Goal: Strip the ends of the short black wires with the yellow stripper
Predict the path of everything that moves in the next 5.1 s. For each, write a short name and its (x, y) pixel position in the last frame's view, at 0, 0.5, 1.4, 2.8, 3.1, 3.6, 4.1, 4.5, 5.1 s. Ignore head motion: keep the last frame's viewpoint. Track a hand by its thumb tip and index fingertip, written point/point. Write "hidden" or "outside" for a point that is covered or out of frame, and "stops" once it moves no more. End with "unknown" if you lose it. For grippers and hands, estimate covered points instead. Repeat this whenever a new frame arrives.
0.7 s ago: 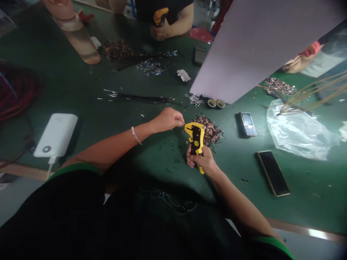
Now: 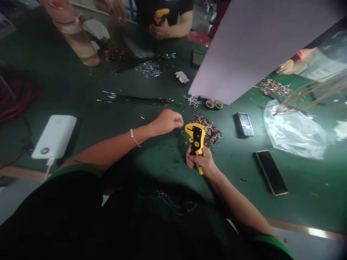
yellow wire stripper: (197, 139) (200, 140) (199, 138) (223, 135) (223, 134) (222, 133) (213, 136) (207, 136) (204, 137)
short black wire pieces: (183, 126) (185, 127) (181, 125) (195, 142) (193, 141) (192, 131) (189, 132) (191, 137) (194, 142)
left hand: (184, 125)/(183, 128) (184, 126)/(183, 128) (183, 124)/(183, 126) (192, 142)/(191, 146) (190, 139)/(189, 144) (188, 130)/(187, 133) (184, 129)/(186, 134) (186, 134)/(187, 139) (191, 140)/(191, 146)
right hand: (191, 159)/(193, 153) (192, 161)/(193, 155) (194, 159)/(195, 152) (203, 150)/(207, 144) (205, 147)/(210, 143) (205, 150)/(206, 140) (199, 155)/(198, 143) (194, 155)/(193, 145) (192, 154)/(193, 150)

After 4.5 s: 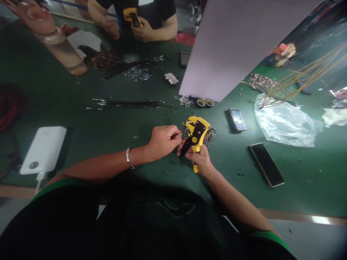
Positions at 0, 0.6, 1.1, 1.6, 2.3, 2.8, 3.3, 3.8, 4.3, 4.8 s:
yellow wire stripper: (197, 135) (194, 136) (192, 136) (191, 137) (197, 133) (198, 133) (196, 137) (195, 139) (194, 141) (191, 142)
short black wire pieces: (181, 137) (184, 142) (184, 141) (185, 140) (187, 137) (182, 133) (174, 121) (175, 125) stops
left hand: (175, 135)/(178, 140) (181, 140)/(182, 146) (181, 140)/(184, 145) (181, 140)/(181, 147) (183, 138)/(186, 139) (179, 131)/(181, 134) (171, 119)/(173, 121) (173, 124)/(174, 127) stops
right hand: (185, 155)/(184, 145) (184, 155)/(184, 150) (187, 153)/(188, 147) (189, 152)/(192, 149) (192, 149)/(193, 147) (191, 148)/(193, 144) (192, 157)/(188, 147) (190, 160)/(186, 151) (188, 160)/(186, 154) (184, 159)/(185, 154)

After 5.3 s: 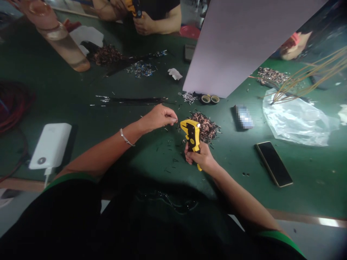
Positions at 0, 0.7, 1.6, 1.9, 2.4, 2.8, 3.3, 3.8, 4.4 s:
yellow wire stripper: (192, 136) (189, 133) (213, 128) (213, 130) (213, 128) (205, 130) (206, 130) (197, 132) (198, 132)
short black wire pieces: (178, 122) (173, 121) (188, 137) (189, 137) (185, 131) (180, 125) (183, 132) (185, 136) (188, 138)
left hand: (176, 121)/(177, 124) (175, 120)/(175, 122) (185, 136)/(185, 140) (184, 136)/(184, 142) (181, 131)/(181, 137) (176, 122)/(177, 128) (176, 128)/(177, 134) (178, 133)/(180, 139) (185, 137)/(185, 143)
right hand: (186, 155)/(187, 149) (187, 152)/(189, 146) (198, 145)/(200, 139) (196, 147)/(199, 140) (198, 146)/(201, 140) (194, 149)/(194, 140) (193, 150)/(192, 139) (186, 152)/(185, 143) (187, 151)/(187, 146)

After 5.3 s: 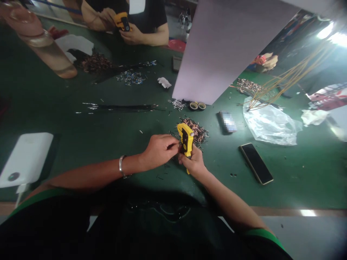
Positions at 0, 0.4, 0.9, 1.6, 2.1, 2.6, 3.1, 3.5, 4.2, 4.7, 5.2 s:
yellow wire stripper: (186, 140) (185, 140) (190, 137) (195, 138) (198, 140) (196, 141) (176, 150) (196, 135) (190, 143) (189, 145) (189, 146)
short black wire pieces: (179, 144) (179, 143) (178, 138) (180, 151) (178, 148) (175, 144) (162, 121) (164, 122) (165, 127) (167, 131) (167, 132)
left hand: (176, 143)/(176, 151) (175, 142)/(178, 147) (173, 138)/(177, 139) (176, 151)/(181, 157) (173, 149)/(178, 152) (170, 144)/(175, 147) (158, 122)/(164, 125) (160, 124)/(165, 125) (164, 126)/(163, 130) (166, 130)/(166, 133) (166, 130)/(166, 134)
right hand: (180, 155)/(181, 153) (180, 155)/(181, 153) (181, 151)/(183, 147) (183, 151)/(183, 147) (185, 151)/(186, 149) (183, 155)/(185, 150) (170, 171)/(166, 161) (186, 150)/(184, 141) (185, 164)/(178, 150) (184, 166)/(176, 153) (183, 166)/(176, 155)

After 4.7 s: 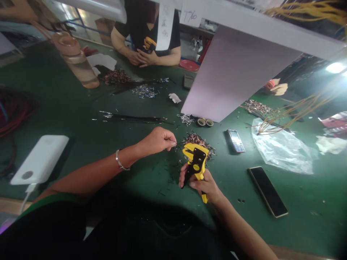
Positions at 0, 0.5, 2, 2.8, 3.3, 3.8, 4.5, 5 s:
yellow wire stripper: (197, 162) (197, 164) (194, 167) (188, 165) (187, 163) (188, 162) (188, 167) (186, 166)
right hand: (191, 185)/(184, 170) (190, 185)/(184, 172) (185, 184)/(186, 180) (182, 182)/(183, 176) (182, 181)/(183, 175) (182, 181)/(183, 175) (182, 184)/(183, 177) (182, 184)/(182, 178)

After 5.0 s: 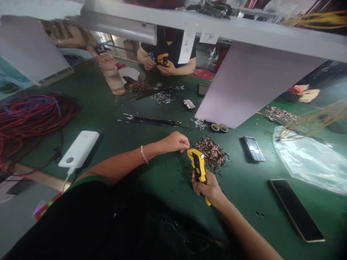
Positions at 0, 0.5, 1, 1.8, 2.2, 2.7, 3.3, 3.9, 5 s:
yellow wire stripper: (198, 167) (198, 167) (198, 168) (200, 167) (196, 169) (195, 164) (197, 162) (194, 160) (164, 183)
short black wire pieces: (189, 149) (189, 149) (191, 151) (189, 149) (188, 149) (188, 146) (189, 146) (183, 146) (179, 127)
left hand: (189, 148)/(188, 151) (189, 149)/(188, 152) (190, 150)/(190, 152) (188, 149)/(188, 152) (186, 149)/(186, 152) (185, 147)/(185, 149) (187, 146)/(187, 148) (184, 146)/(185, 148) (179, 128)/(180, 131)
right hand: (194, 184)/(194, 178) (195, 185)/(194, 179) (196, 186)/(195, 180) (193, 184)/(195, 178) (187, 185)/(191, 180) (186, 181)/(190, 175) (190, 180)/(192, 173) (191, 180)/(192, 172) (174, 193)/(170, 176)

